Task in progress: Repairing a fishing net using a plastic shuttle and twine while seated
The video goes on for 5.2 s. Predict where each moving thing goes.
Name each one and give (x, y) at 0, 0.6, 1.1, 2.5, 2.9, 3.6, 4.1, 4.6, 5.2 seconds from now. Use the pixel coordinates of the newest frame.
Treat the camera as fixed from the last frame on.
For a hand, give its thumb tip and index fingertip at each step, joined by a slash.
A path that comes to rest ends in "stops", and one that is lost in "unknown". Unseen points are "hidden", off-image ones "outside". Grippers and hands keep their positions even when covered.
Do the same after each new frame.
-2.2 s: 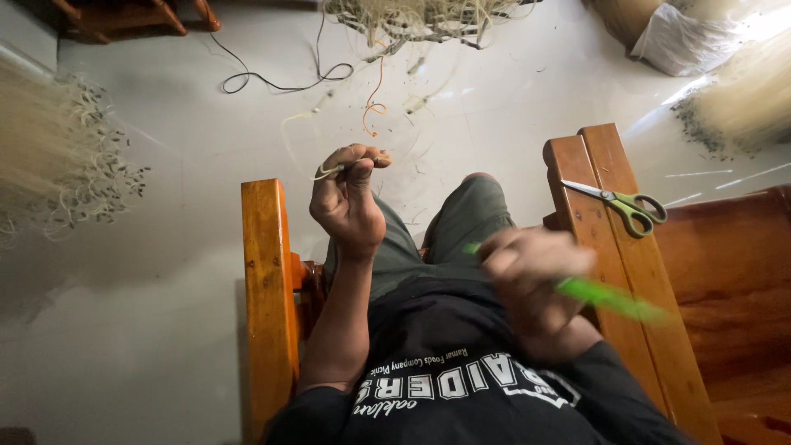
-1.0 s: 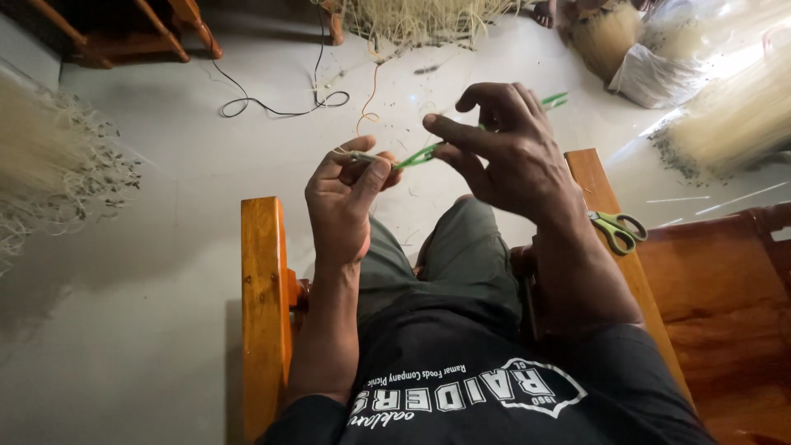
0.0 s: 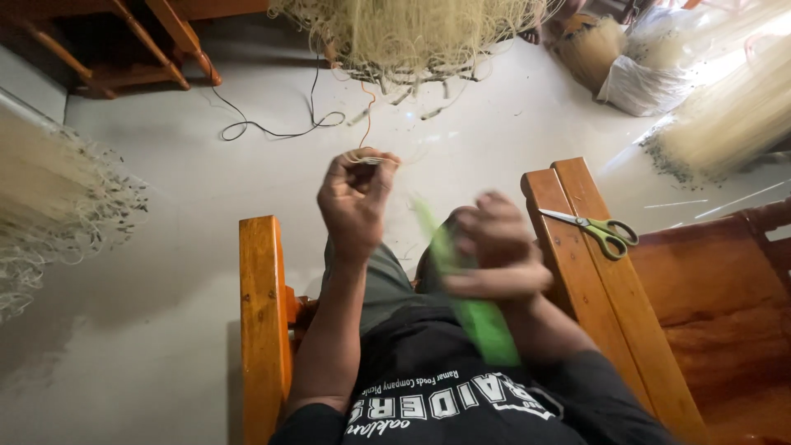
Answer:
green plastic netting shuttle: (467, 287) (433, 255) (430, 264) (410, 166) (401, 180) (468, 210) (406, 232) (384, 193) (537, 276)
fishing net with weighted line: (368, 159) (336, 166) (330, 192) (343, 196) (372, 189) (294, 170) (315, 188) (314, 204) (313, 203)
left hand: (397, 163)/(380, 154) (358, 166)/(345, 161) (344, 197)/(334, 191) (361, 204)/(346, 195) (398, 200)/(388, 188) (311, 171)/(300, 168) (337, 197)/(314, 184) (339, 209)/(324, 199) (340, 199)/(322, 197)
right hand: (447, 284)/(455, 281) (419, 264)/(418, 282) (413, 273)/(419, 288) (400, 184)/(407, 144) (402, 189)/(398, 159) (459, 236)/(459, 211) (422, 234)/(392, 216) (394, 194)/(392, 178) (472, 261)/(477, 235)

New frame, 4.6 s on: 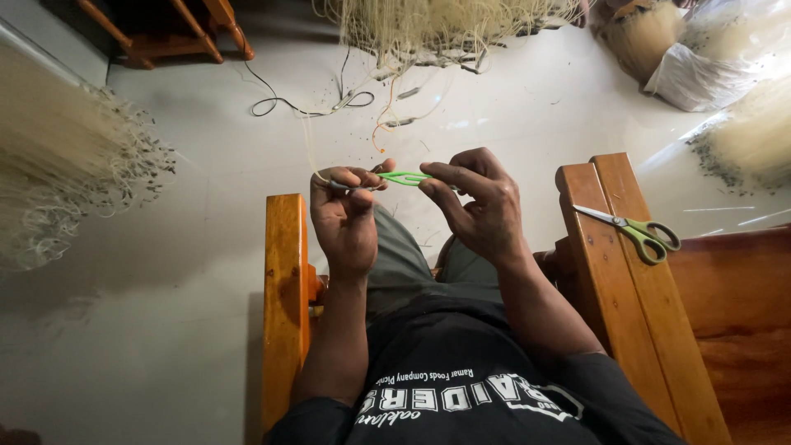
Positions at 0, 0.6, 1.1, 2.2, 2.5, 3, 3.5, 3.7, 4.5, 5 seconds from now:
green plastic netting shuttle: (415, 179) (578, 278) (453, 263) (478, 299) (479, 304) (454, 194) (471, 134) (461, 136) (537, 240) (517, 186)
fishing net with weighted line: (344, 185) (343, 185) (333, 185) (353, 170) (350, 170) (349, 169) (353, 174) (360, 169) (386, 148) (332, 154)
left hand: (369, 193)/(354, 182) (370, 182)/(352, 179) (350, 186)/(340, 182) (379, 170)/(369, 163) (377, 171)/(374, 169) (355, 158)/(367, 171) (371, 160)/(376, 176) (374, 162)/(383, 175) (407, 141)/(412, 152) (345, 145)/(357, 158)
right hand: (426, 180)/(425, 164) (507, 257)/(515, 230) (445, 264)/(433, 248) (445, 294)/(428, 289) (444, 300)/(431, 286) (479, 196)/(447, 163) (442, 141)/(452, 121) (438, 143)/(446, 120) (545, 226)/(500, 220) (500, 211)/(509, 186)

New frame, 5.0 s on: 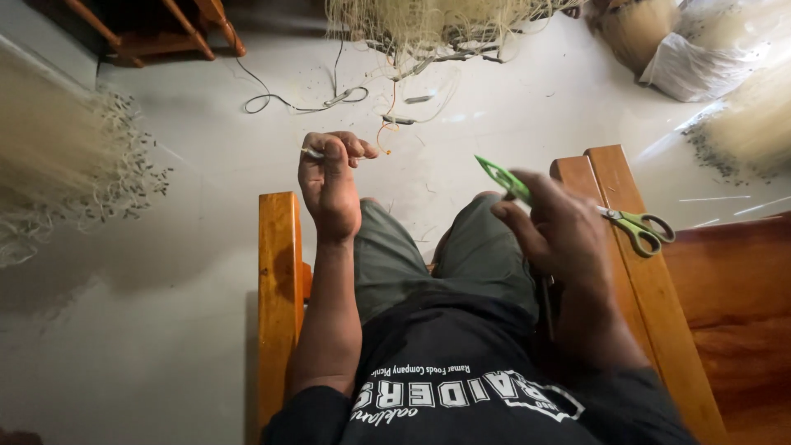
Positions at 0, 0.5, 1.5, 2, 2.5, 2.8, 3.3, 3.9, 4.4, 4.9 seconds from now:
green plastic netting shuttle: (509, 183) (445, 245) (422, 139) (403, 183) (592, 211) (492, 218) (480, 242) (451, 190) (388, 178) (374, 169)
green-handled scissors: (628, 222) (628, 222) (628, 222) (628, 222) (628, 222) (628, 222) (628, 222) (628, 222) (620, 205) (623, 210)
fishing net with weighted line: (321, 153) (321, 161) (328, 161) (381, 154) (356, 142) (348, 147) (388, 145) (450, 150) (361, 143) (346, 138)
left hand: (334, 144)/(347, 157) (370, 150)/(347, 175) (338, 155)/(354, 165) (404, 153)/(410, 163) (379, 143)/(382, 152) (373, 145)/(375, 158) (430, 140)/(408, 160) (483, 190)/(473, 154) (377, 144)/(379, 145) (360, 138)/(360, 136)
right hand: (493, 209)/(502, 182) (438, 261)/(440, 275) (434, 133)/(444, 108) (410, 187)/(411, 146) (584, 230)/(570, 213) (480, 236)/(475, 237) (482, 261)/(489, 272) (474, 214)/(478, 188) (611, 202)/(605, 184) (630, 220)/(624, 202)

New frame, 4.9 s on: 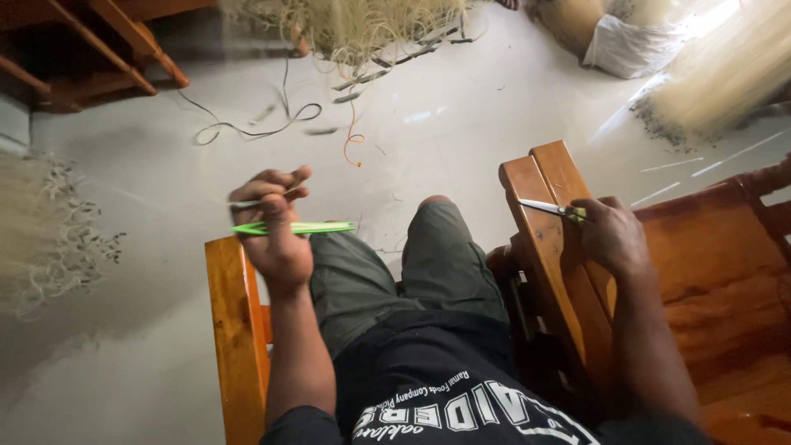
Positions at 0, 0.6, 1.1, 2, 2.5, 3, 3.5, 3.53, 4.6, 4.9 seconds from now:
green plastic netting shuttle: (294, 227) (373, 208) (410, 224) (424, 246) (423, 249) (391, 246) (312, 246) (312, 246) (438, 212) (528, 160)
green-handled scissors: (570, 213) (580, 210) (502, 155) (503, 167) (500, 169) (521, 154) (559, 192) (559, 194) (640, 239) (640, 239)
fishing net with weighted line: (257, 201) (344, 183) (372, 189) (392, 215) (391, 218) (347, 203) (249, 223) (249, 223) (405, 173) (393, 168)
left hand: (270, 201)/(274, 194) (362, 181)/(368, 179) (390, 187)/(397, 185) (415, 210)/(421, 207) (413, 215)/(419, 210) (353, 202)/(365, 197) (269, 219)/(275, 213) (271, 220)/(275, 214) (421, 170)/(432, 168) (401, 169)/(417, 177)
right hand: (578, 221)/(571, 204) (593, 227)/(589, 214) (521, 161)/(506, 128) (512, 160)/(498, 138) (515, 161)/(492, 140) (534, 161)/(519, 131) (578, 195)/(568, 178) (578, 199)/(567, 182) (445, 227)/(440, 198) (490, 191)/(478, 177)

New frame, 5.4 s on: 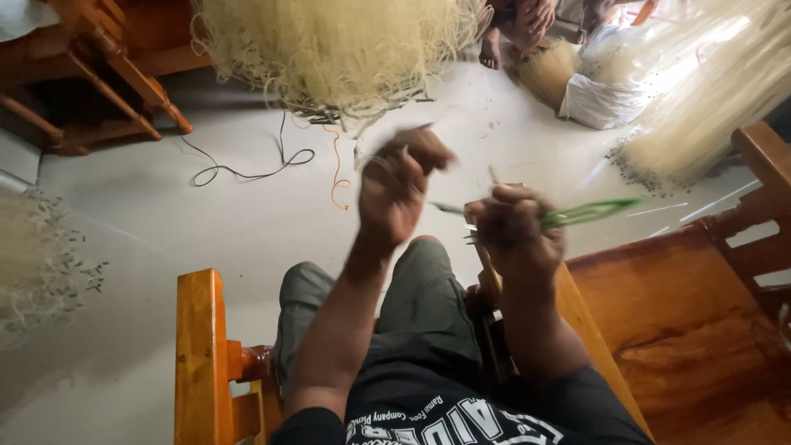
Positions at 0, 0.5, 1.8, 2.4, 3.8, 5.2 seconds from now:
green plastic netting shuttle: (556, 218) (557, 155) (477, 200) (454, 188) (584, 157) (592, 260)
fishing net with weighted line: (445, 206) (410, 174) (392, 217) (385, 215) (379, 184) (452, 191)
left hand: (403, 161)/(422, 165) (310, 184)/(304, 167) (360, 216)/(375, 203) (371, 223)/(363, 217) (209, 209)/(209, 189) (336, 153)/(373, 131)
right hand: (519, 203)/(499, 195) (535, 131)/(518, 126) (432, 190)/(418, 179) (413, 188)/(404, 181) (545, 138)/(537, 137) (530, 242)/(514, 231)

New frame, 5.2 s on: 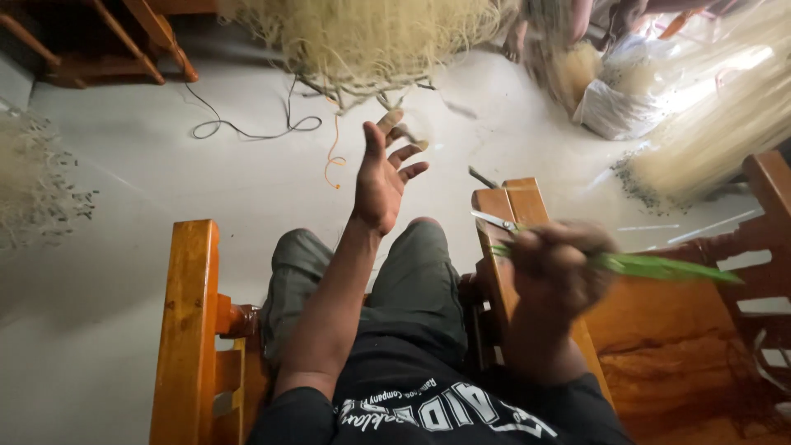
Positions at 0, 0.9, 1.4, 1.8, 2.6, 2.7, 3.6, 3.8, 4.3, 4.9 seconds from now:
green plastic netting shuttle: (618, 263) (630, 175) (573, 161) (605, 166) (581, 196) (586, 197) (590, 201) stops
fishing net with weighted line: (482, 178) (377, 160) (345, 151) (382, 146) (430, 154) (436, 151) (363, 158) (365, 157) (364, 148) (370, 122)
left hand: (365, 123)/(402, 106) (113, 169)/(115, 174) (148, 155)/(134, 158) (211, 170)/(199, 171) (210, 188)/(146, 100) (163, 174)/(96, 91) outside outside (43, 154)/outside (168, 172)/(157, 140)
right hand: (556, 238)/(539, 226) (606, 136)/(602, 154) (539, 134)/(538, 152) (584, 124)/(585, 146) (620, 156)/(621, 150) (608, 187)/(620, 155) unknown

